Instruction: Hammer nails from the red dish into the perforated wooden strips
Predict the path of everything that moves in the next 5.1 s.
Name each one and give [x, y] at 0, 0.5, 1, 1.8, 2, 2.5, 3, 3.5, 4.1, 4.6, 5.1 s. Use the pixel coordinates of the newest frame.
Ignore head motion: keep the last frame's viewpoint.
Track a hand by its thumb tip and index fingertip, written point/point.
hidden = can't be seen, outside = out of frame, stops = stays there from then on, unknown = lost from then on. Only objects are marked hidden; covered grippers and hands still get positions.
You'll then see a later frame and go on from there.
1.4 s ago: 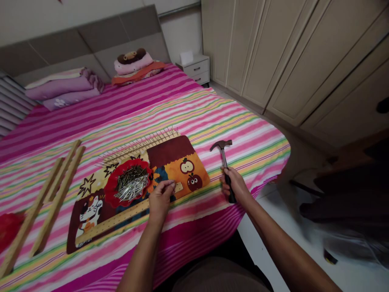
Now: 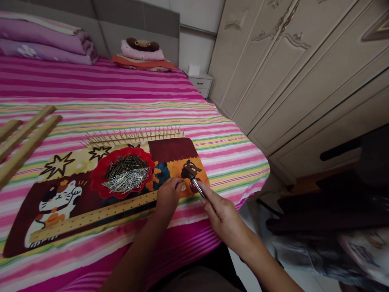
claw hammer with black grip: [202, 194] [210, 201] [213, 206] [214, 209] [215, 210] [216, 209] [206, 203] [197, 198] [212, 207] stops
metal nail: hidden hidden hidden [156, 186] [168, 187] [175, 183] [177, 186] [176, 185] hidden hidden hidden
metal nail: hidden hidden hidden hidden hidden hidden hidden hidden hidden [130, 176] [161, 185]
left hand: [181, 183]/[183, 184] [173, 184]/[175, 181] [138, 182]/[139, 186] [154, 190]/[154, 184] [169, 187]/[167, 185] [177, 183]/[175, 181] [176, 185]/[177, 185] [175, 185]/[177, 188] [129, 183]/[130, 183] [133, 177]/[128, 174] [164, 187]/[161, 184]
right hand: [203, 201]/[195, 180] [211, 207]/[205, 187] [214, 211]/[208, 192] [215, 215]/[208, 195] [217, 215]/[210, 196] [217, 215]/[210, 196] [209, 209]/[201, 190] [200, 205]/[191, 184] [215, 213]/[208, 194] stops

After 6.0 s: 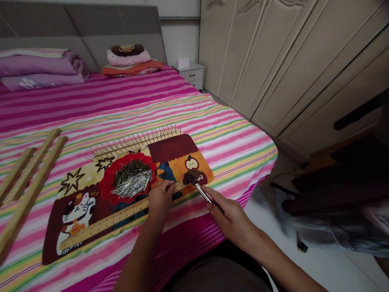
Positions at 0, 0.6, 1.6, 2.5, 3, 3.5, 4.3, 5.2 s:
claw hammer with black grip: [207, 198] [196, 197] [209, 202] [207, 203] [210, 201] [210, 202] [186, 193] [209, 203]
metal nail: hidden hidden [134, 182] [167, 192] [167, 187] [168, 186] [169, 188] hidden
left hand: [174, 184]/[175, 186] [175, 185]/[176, 186] [135, 182]/[134, 181] [169, 195]/[166, 194] [169, 187]/[166, 187] [168, 185]/[167, 186] [168, 188]/[170, 189] [138, 185]/[141, 185]
right hand: [210, 203]/[200, 185] [201, 204]/[189, 183] [212, 208]/[203, 190] [211, 211]/[201, 191] [214, 209]/[204, 190] [212, 209]/[203, 191] [192, 203]/[178, 183] [213, 210]/[203, 192]

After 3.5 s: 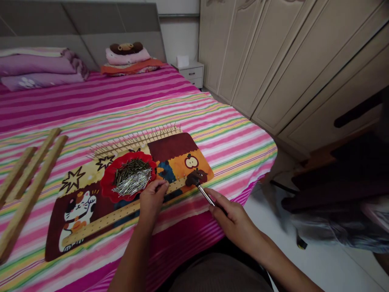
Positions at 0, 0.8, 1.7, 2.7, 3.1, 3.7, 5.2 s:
claw hammer with black grip: [209, 200] [186, 190] [208, 200] [206, 204] [206, 204] [206, 203] [185, 199]
metal nail: hidden hidden hidden hidden [140, 201] [160, 187] [165, 187]
left hand: [168, 183]/[168, 184] [168, 186]/[171, 187] [139, 183]/[141, 183] [131, 210]/[125, 215] [140, 200]/[139, 203] [160, 187]/[160, 187] [164, 188]/[165, 190]
right hand: [212, 206]/[203, 188] [192, 200]/[177, 181] [213, 207]/[203, 189] [210, 210]/[200, 190] [210, 211]/[198, 191] [210, 209]/[200, 190] [191, 206]/[178, 187]

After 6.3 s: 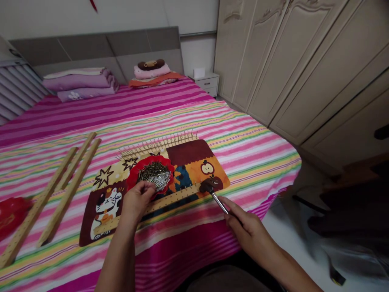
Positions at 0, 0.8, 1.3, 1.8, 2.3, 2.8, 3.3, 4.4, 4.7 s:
claw hammer with black grip: [223, 208] [211, 220] [219, 215] [218, 214] [205, 209] [197, 205] [218, 211] [217, 214] [215, 215]
metal nail: [154, 187] [186, 210] [175, 193] [174, 190] [176, 193] [175, 193] hidden hidden hidden
metal nail: hidden hidden hidden hidden hidden hidden hidden [149, 205] [160, 205]
left hand: [156, 187]/[155, 188] [184, 213]/[183, 215] [177, 192]/[173, 192] [175, 190]/[174, 190] [175, 193]/[176, 194] [175, 194]/[177, 194] [154, 186]/[156, 187] [149, 206]/[147, 210] [156, 205]/[155, 208]
right hand: [227, 214]/[217, 195] [217, 228]/[203, 209] [224, 221]/[212, 203] [223, 221]/[211, 202] [210, 216]/[197, 198] [201, 212]/[187, 192] [222, 218]/[211, 200] [222, 221]/[210, 201] [220, 222]/[208, 201]

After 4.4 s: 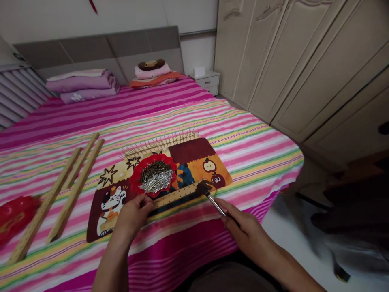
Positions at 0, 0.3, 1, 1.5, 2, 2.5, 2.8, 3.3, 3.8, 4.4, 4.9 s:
claw hammer with black grip: [219, 209] [218, 210] [217, 210] [218, 211] [194, 202] [191, 201] [215, 206] [218, 207] [217, 209] [208, 216] [214, 214]
metal nail: [153, 202] [163, 202] [170, 193] [171, 193] [173, 194] [173, 193] hidden hidden hidden hidden hidden
metal nail: hidden hidden hidden hidden hidden hidden hidden hidden [148, 182] [181, 211] [169, 209]
left hand: [153, 202]/[151, 207] [160, 202]/[158, 204] [172, 192]/[171, 194] [171, 193]/[171, 195] [173, 193]/[174, 194] [173, 194]/[174, 194] [159, 188]/[161, 186] [154, 183]/[156, 185] [149, 181]/[148, 182] [182, 212]/[181, 214] [171, 216]/[169, 213]
right hand: [225, 216]/[213, 197] [223, 217]/[211, 196] [222, 217]/[210, 200] [221, 218]/[209, 199] [199, 208]/[185, 190] [197, 207]/[182, 190] [221, 214]/[209, 195] [223, 214]/[210, 198] [222, 215]/[211, 198] [213, 224]/[199, 207] [218, 219]/[206, 202]

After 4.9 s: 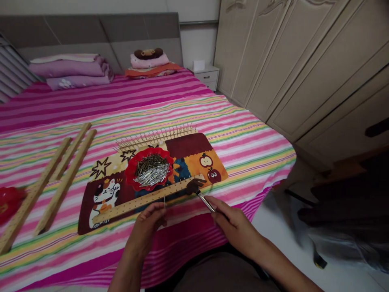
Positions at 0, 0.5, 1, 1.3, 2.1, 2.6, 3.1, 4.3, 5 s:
claw hammer with black grip: [210, 207] [210, 206] [210, 207] [208, 208] [191, 202] [206, 229] [204, 227] [211, 224] [223, 218]
perforated wooden strip: [151, 198] [151, 198] [151, 198] [151, 198] [151, 198] [149, 197] [174, 191] [179, 190] [179, 190]
metal nail: [165, 202] [163, 190] [163, 187] [164, 188] [166, 189] hidden hidden hidden hidden
metal nail: hidden hidden hidden hidden hidden hidden hidden [149, 172] [179, 179]
left hand: [167, 209]/[164, 206] [163, 190]/[159, 189] [162, 187]/[162, 186] [163, 188]/[164, 188] [163, 191]/[163, 190] [129, 207]/[130, 202] [157, 202]/[156, 195] [149, 176]/[151, 173] [182, 181]/[180, 179]
right hand: [214, 212]/[203, 196] [214, 211]/[203, 196] [214, 213]/[203, 196] [211, 213]/[199, 196] [196, 210]/[181, 193] [216, 239]/[198, 220] [215, 238]/[198, 218] [218, 233]/[205, 213] [228, 225]/[216, 207]

